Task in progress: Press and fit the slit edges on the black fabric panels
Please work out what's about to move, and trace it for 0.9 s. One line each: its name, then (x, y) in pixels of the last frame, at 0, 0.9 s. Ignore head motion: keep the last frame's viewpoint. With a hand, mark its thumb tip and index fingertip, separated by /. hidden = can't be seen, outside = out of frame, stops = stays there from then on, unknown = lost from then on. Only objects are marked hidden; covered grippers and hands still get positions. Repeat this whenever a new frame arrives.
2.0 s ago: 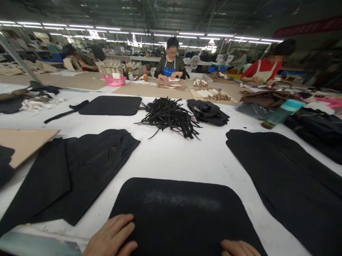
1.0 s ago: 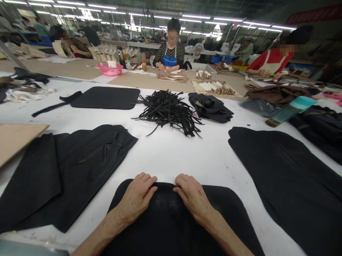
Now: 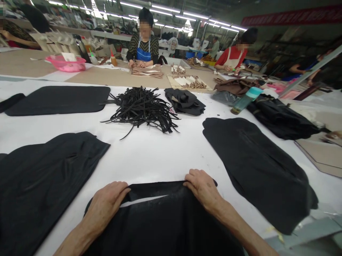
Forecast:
black fabric panel with slit: (160, 224) (160, 210)
left hand: (129, 190)/(128, 193) (132, 179)/(131, 184)
right hand: (186, 183)/(188, 188) (184, 171)/(185, 176)

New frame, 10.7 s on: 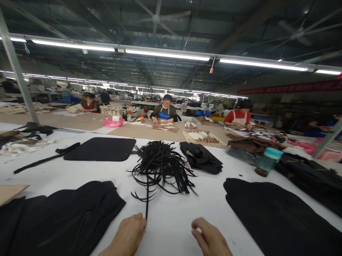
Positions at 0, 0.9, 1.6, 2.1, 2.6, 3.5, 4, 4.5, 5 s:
thin black strip: hidden (173, 196) (199, 225) outside outside outside outside outside outside
thin black strip: (148, 198) (144, 202) outside hidden hidden outside outside outside outside
left hand: (140, 228)/(143, 234) (128, 193)/(117, 205) outside/(92, 246) unknown
right hand: (195, 229)/(192, 232) (195, 196)/(193, 204) (222, 254)/outside unknown

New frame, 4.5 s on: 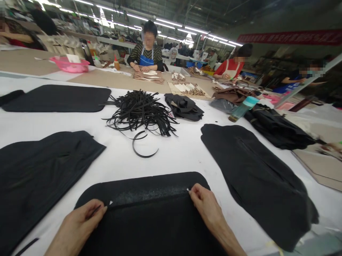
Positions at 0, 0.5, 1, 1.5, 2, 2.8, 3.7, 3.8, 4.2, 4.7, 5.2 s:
thin black strip: outside outside outside outside outside (40, 245) (115, 244) (120, 239) (116, 222) (131, 225) (152, 193)
right hand: (194, 191)/(197, 200) (191, 192)/(197, 201) (191, 192)/(196, 201) (193, 191)/(197, 196) (171, 212)/(158, 201) (193, 210)/(177, 197) outside/(130, 225) outside/(123, 230) (118, 239)/(120, 236) (148, 221)/(149, 240) (186, 186)/(189, 194)

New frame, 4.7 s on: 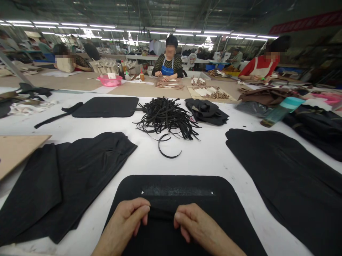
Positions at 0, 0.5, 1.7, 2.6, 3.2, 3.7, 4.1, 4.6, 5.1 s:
thin black strip: (162, 212) (177, 190) (177, 188) (180, 188) (179, 187) (173, 188) (172, 188) (177, 186) (176, 188)
left hand: (149, 204)/(146, 222) (141, 185)/(139, 192) (137, 188)/(136, 194) unknown
right hand: (177, 212)/(177, 229) (211, 189)/(214, 198) (210, 186)/(215, 195) (213, 186)/(216, 194) (215, 188)/(217, 192) (184, 200)/(175, 189) (178, 201)/(168, 187) (203, 202)/(195, 189) (219, 202)/(208, 190)

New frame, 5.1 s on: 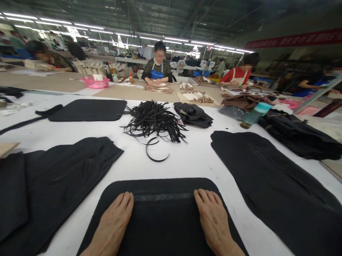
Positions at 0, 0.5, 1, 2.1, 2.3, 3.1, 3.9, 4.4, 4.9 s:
black fabric panel with slit: (163, 219) (163, 219) (163, 236) (156, 249) (157, 248) (161, 242) (162, 241) stops
left hand: (116, 212)/(133, 196) (131, 218)/(144, 205) outside/(169, 243) outside/(173, 236) (174, 227)/(183, 214) (177, 228)/(182, 236) (116, 226)/(126, 227) (124, 222)/(133, 223) (136, 226)/(141, 226)
right hand: (204, 202)/(194, 191) (188, 191)/(184, 193) (161, 200)/(162, 201) (168, 197)/(173, 202) (166, 199)/(171, 204) (195, 191)/(188, 188) (192, 216)/(185, 223) (159, 221)/(154, 224) (158, 226)/(153, 223)

